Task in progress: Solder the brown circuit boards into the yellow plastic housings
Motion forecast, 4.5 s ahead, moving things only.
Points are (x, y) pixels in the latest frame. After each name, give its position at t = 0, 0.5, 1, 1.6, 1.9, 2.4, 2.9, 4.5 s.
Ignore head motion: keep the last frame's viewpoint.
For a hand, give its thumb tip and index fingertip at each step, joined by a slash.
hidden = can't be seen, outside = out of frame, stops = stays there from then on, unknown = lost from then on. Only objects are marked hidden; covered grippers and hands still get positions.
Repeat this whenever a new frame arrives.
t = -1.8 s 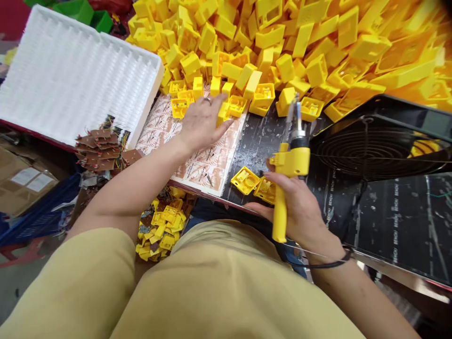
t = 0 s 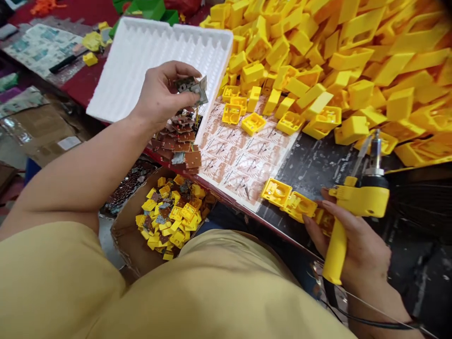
yellow soldering gun: (357, 204) (359, 203) (373, 204) (303, 175) (360, 199) (353, 222) (347, 244) (439, 262)
yellow plastic housing: (324, 219) (328, 217) (332, 216) (340, 228) stops
brown and green circuit board with wires: (192, 91) (264, 27) (315, 91) (233, 184) (240, 181) (257, 197) hidden (255, 196)
brown and green circuit board with wires: hidden hidden (303, 124) (302, 135) (301, 141) stops
brown circuit board: hidden hidden (299, 142) (298, 150) (298, 155) stops
left hand: (204, 100)/(198, 78) (263, 43)/outside (315, 95)/(322, 92) (234, 178)/(234, 175) (246, 181)/(244, 172) (270, 186)/(268, 191) (270, 187)/(266, 190) (271, 184)/(263, 181)
right hand: (305, 213)/(323, 196) (307, 211)/(324, 196) (309, 213)/(338, 198) (280, 202)/(281, 184) (300, 215)/(316, 205) unknown

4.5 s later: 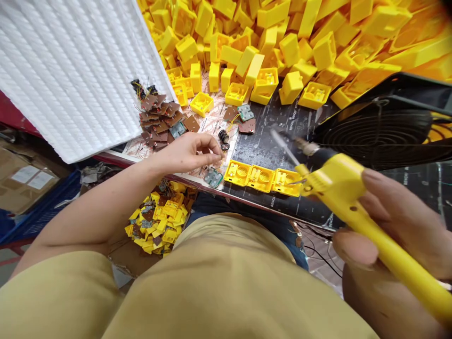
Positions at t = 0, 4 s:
yellow soldering gun: (340, 188) (275, 155)
yellow plastic housing: (261, 178) (250, 173)
brown and green circuit board with wires: (245, 112) (208, 157)
left hand: (223, 161)/(217, 160) (219, 146)/(205, 147)
right hand: (321, 218)/(361, 169) (247, 182)/(253, 167)

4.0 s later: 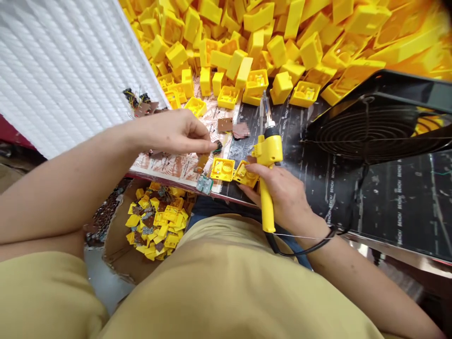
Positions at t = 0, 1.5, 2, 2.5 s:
yellow soldering gun: (268, 155) (300, 198) (315, 199) (306, 198)
left hand: (213, 150)/(200, 151) (234, 164)/(234, 167) stops
right hand: (243, 184)/(247, 169) (305, 217)/(310, 214) (318, 227)/(327, 215) (315, 221)/(314, 214)

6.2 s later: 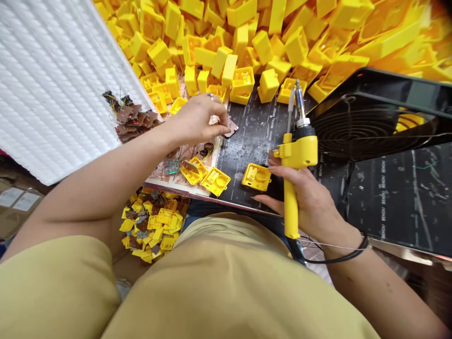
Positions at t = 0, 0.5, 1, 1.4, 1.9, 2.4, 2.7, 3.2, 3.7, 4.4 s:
yellow soldering gun: (297, 156) (294, 146) (330, 206) (291, 207) (306, 208) (284, 206) (297, 208) (309, 207) (319, 188) (303, 194)
left hand: (230, 130)/(226, 130) (225, 161)/(226, 165) (224, 168)/(225, 172) (227, 167)/(225, 170) (226, 167)/(225, 169) (227, 168)/(225, 168) (226, 169)/(224, 168) (225, 167)/(225, 169) (227, 165)/(226, 170) (225, 168)/(225, 171)
right hand: (257, 194)/(265, 170) (249, 182)/(257, 164) (333, 242)/(369, 209) (295, 228)/(300, 230) (305, 229)/(313, 232) (285, 227)/(301, 232) (301, 228)/(320, 234) (312, 234)/(317, 230) (331, 188)/(340, 173) (308, 193)/(321, 182)

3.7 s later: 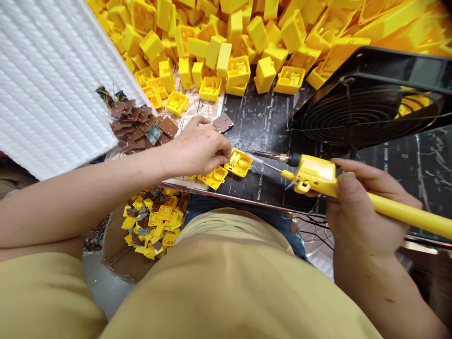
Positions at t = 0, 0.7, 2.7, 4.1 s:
yellow soldering gun: (317, 176) (300, 183) hidden (302, 195)
right hand: (329, 175)/(339, 160) (305, 181)/(319, 170) unknown

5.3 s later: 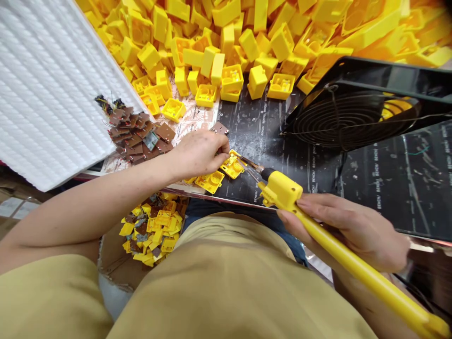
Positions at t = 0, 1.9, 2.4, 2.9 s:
yellow soldering gun: (284, 192) hidden (348, 139) (252, 126)
yellow plastic housing: (206, 95) (202, 93) (245, 152) (242, 154)
brown circuit board: (220, 129) (220, 129) (215, 127) (210, 126)
left hand: (223, 154)/(223, 155) (202, 115)/(207, 111) (227, 137)/(235, 145) (211, 127)/(215, 117)

